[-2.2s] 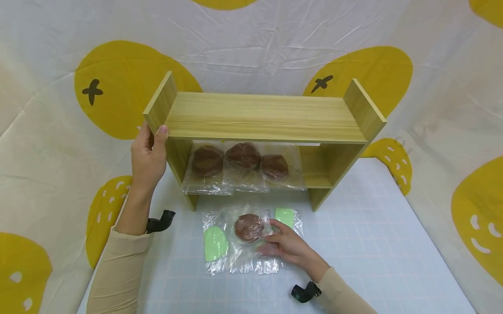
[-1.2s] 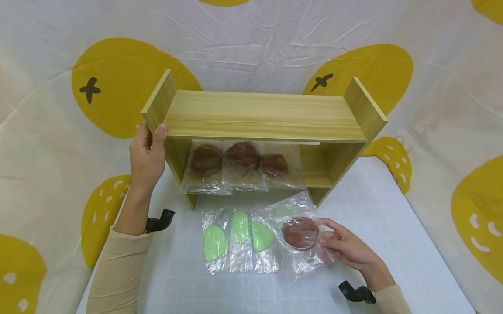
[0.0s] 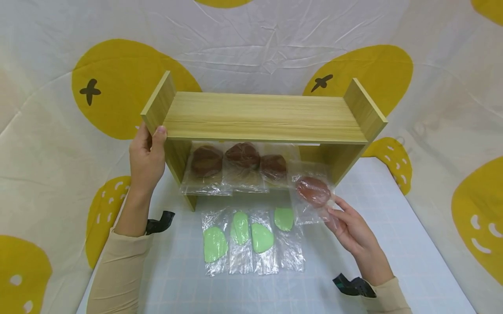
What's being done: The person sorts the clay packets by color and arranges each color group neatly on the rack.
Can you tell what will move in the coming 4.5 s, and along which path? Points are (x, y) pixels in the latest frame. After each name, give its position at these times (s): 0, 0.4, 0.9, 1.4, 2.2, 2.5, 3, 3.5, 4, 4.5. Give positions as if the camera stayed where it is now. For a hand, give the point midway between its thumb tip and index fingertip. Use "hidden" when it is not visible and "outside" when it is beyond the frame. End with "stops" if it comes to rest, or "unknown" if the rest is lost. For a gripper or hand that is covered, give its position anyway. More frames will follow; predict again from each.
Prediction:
brown clay packet: (311, 192) (311, 186) (310, 181) (309, 181) (306, 170) stops
right hand: (329, 202) (327, 198) (323, 196) (319, 212) (321, 193) (319, 197) (317, 194) (316, 203) (314, 215) (311, 220)

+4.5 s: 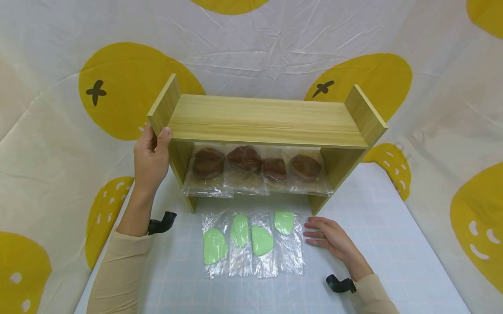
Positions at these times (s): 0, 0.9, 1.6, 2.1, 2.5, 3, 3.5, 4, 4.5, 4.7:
squarish green clay packet: (288, 240) (288, 240) (290, 240) (290, 237) (289, 237) (289, 236) (285, 237) (284, 227) (288, 197) (291, 177)
right hand: (311, 223) (302, 224) (302, 220) (301, 223) (296, 229) (297, 227) (294, 226) (296, 217) (303, 188) (306, 163)

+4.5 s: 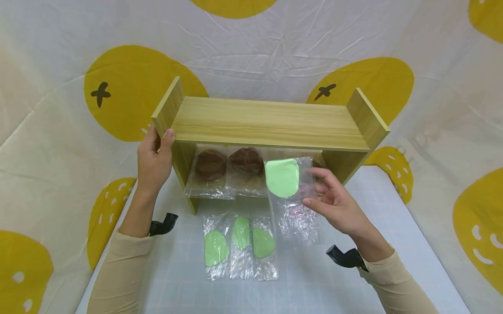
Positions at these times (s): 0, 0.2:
squarish green clay packet: (290, 199) (294, 179)
right hand: (305, 190) (308, 165)

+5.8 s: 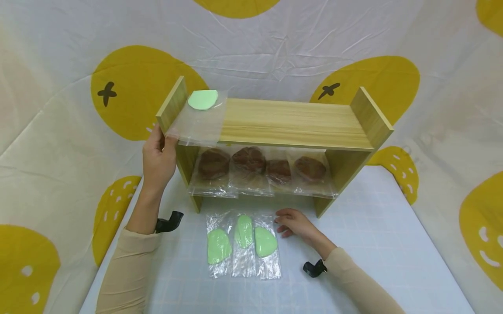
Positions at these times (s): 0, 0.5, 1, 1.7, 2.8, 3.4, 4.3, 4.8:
half-round green clay packet: (266, 244) (266, 244) (266, 243) (267, 242) (268, 241) (269, 243) (277, 222) (287, 186)
right hand: (277, 219) (270, 219) (271, 222) (272, 217) (273, 232) (276, 234) (289, 214) (300, 179)

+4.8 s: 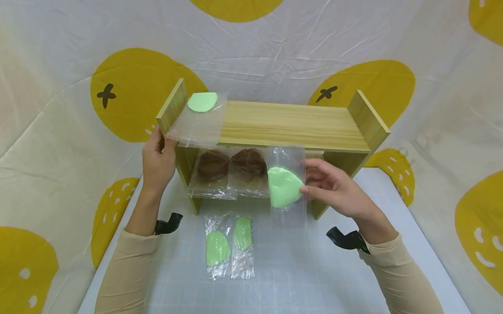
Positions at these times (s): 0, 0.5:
half-round green clay packet: (286, 187) (272, 130)
right hand: (299, 181) (286, 119)

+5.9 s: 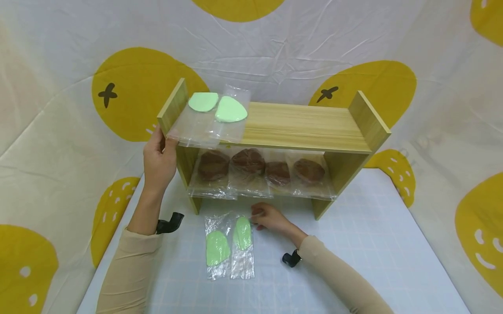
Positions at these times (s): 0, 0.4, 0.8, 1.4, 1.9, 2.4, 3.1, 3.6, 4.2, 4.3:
oblong green clay packet: (243, 242) (243, 241) (242, 240) (242, 241) (247, 237) (253, 234) (264, 237) (275, 234) (290, 204) (292, 194)
right hand: (249, 216) (245, 223) (245, 224) (244, 222) (251, 216) (259, 220) (272, 221) (281, 220) (300, 191) (305, 180)

